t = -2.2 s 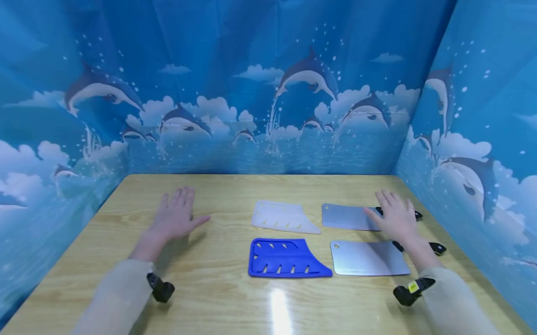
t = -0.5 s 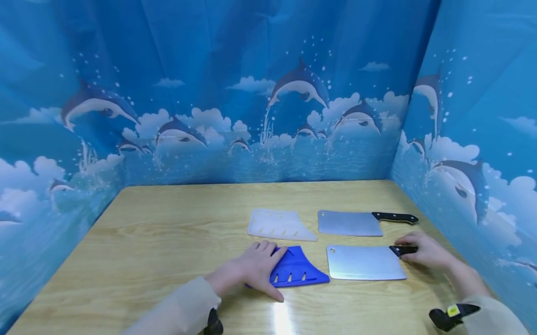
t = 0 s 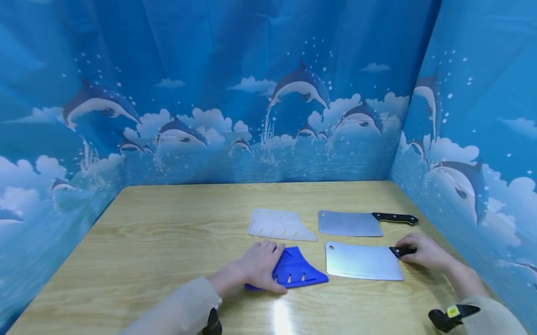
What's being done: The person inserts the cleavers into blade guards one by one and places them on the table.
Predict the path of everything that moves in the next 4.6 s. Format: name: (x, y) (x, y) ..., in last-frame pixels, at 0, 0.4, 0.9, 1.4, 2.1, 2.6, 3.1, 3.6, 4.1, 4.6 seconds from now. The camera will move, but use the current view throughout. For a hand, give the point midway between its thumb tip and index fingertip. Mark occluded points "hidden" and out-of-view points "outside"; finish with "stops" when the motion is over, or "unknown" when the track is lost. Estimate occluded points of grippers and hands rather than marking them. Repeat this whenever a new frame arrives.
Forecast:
blue plastic blade guard: (280, 268) (272, 267) (264, 259) (258, 256) (254, 256) (253, 255) (250, 255) (250, 252) (244, 252) (243, 257)
steel cleaver with black handle: (382, 262) (382, 261) (384, 261) (377, 255) (344, 239) (336, 236) (334, 234) (329, 234) (328, 247) (326, 257)
left hand: (285, 267) (274, 264) (263, 258) (257, 256) (252, 255) (251, 255) (250, 255) (249, 251) (243, 251) (242, 257)
right hand: (398, 254) (400, 255) (402, 253) (397, 249) (364, 236) (356, 233) (355, 228) (350, 230) (345, 238) (343, 245)

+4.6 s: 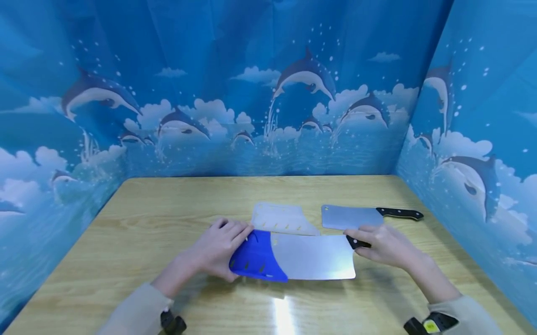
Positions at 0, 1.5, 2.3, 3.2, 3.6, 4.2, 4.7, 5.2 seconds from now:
blue plastic blade guard: (246, 252) (238, 268) (235, 265) (253, 256) (258, 257) (276, 257) (299, 259) (307, 259)
steel cleaver with black handle: (331, 254) (321, 272) (312, 270) (276, 256) (282, 257) (298, 256) (320, 256) (327, 256)
left hand: (245, 252) (247, 269) (241, 267) (263, 257) (268, 259) (264, 256) (282, 259) (292, 260)
right hand: (347, 241) (336, 260) (329, 258) (293, 247) (299, 250) (316, 249) (345, 250) (365, 248)

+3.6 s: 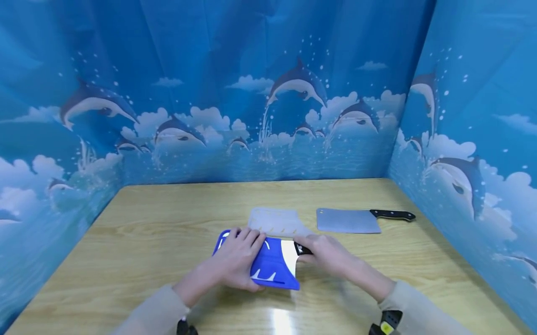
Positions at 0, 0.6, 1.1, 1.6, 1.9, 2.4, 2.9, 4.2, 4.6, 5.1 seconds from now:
blue plastic blade guard: (255, 260) (272, 259) (295, 260) (303, 260) (299, 262) stops
steel cleaver with black handle: (278, 259) (294, 257) (315, 257) stops
left hand: (264, 261) (261, 257) (278, 260) (288, 261) (288, 262) (288, 260) (283, 248) (275, 222) (277, 224) (272, 226)
right hand: (295, 251) (312, 250) (339, 250) (359, 248) (357, 248) (353, 249) (357, 242) (387, 212) (385, 216) (384, 218)

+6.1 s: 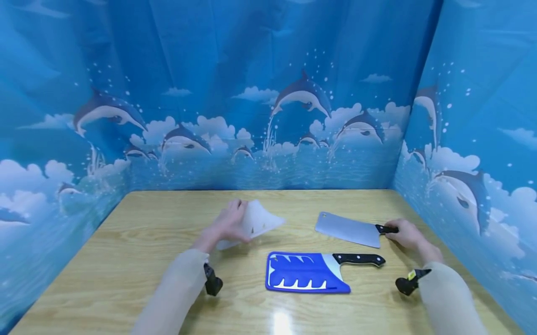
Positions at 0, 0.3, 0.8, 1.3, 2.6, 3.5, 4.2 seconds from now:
translucent white blade guard: (247, 225) (237, 224) (227, 230) (225, 235) (237, 241) (235, 241) (235, 245)
steel cleaver with black handle: (363, 232) (362, 231) (356, 227) (349, 227) (318, 228) (313, 228) (315, 245)
left hand: (249, 221) (238, 221) (229, 227) (227, 235) (241, 243) (240, 241) (237, 245)
right hand: (385, 232) (385, 233) (379, 230) (371, 229) (342, 228) (336, 228) (335, 242)

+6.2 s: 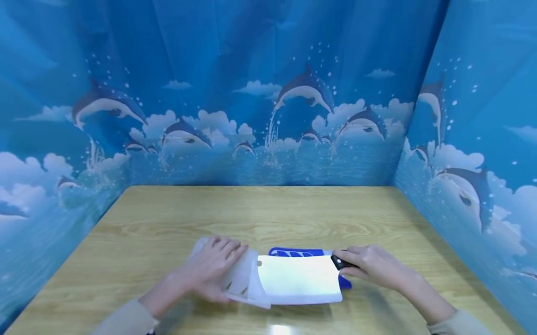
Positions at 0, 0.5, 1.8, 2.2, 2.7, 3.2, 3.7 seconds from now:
translucent white blade guard: (228, 271) (228, 270) (255, 270) (255, 268) (272, 263) (288, 246) (296, 227)
steel cleaver with black handle: (317, 276) (314, 276) (276, 268) (277, 266) (293, 262) (308, 244) (316, 225)
left hand: (241, 273) (240, 273) (266, 271) (266, 269) (258, 260) (270, 243) (283, 225)
right hand: (336, 264) (333, 264) (294, 259) (297, 257) (314, 253) (337, 235) (362, 217)

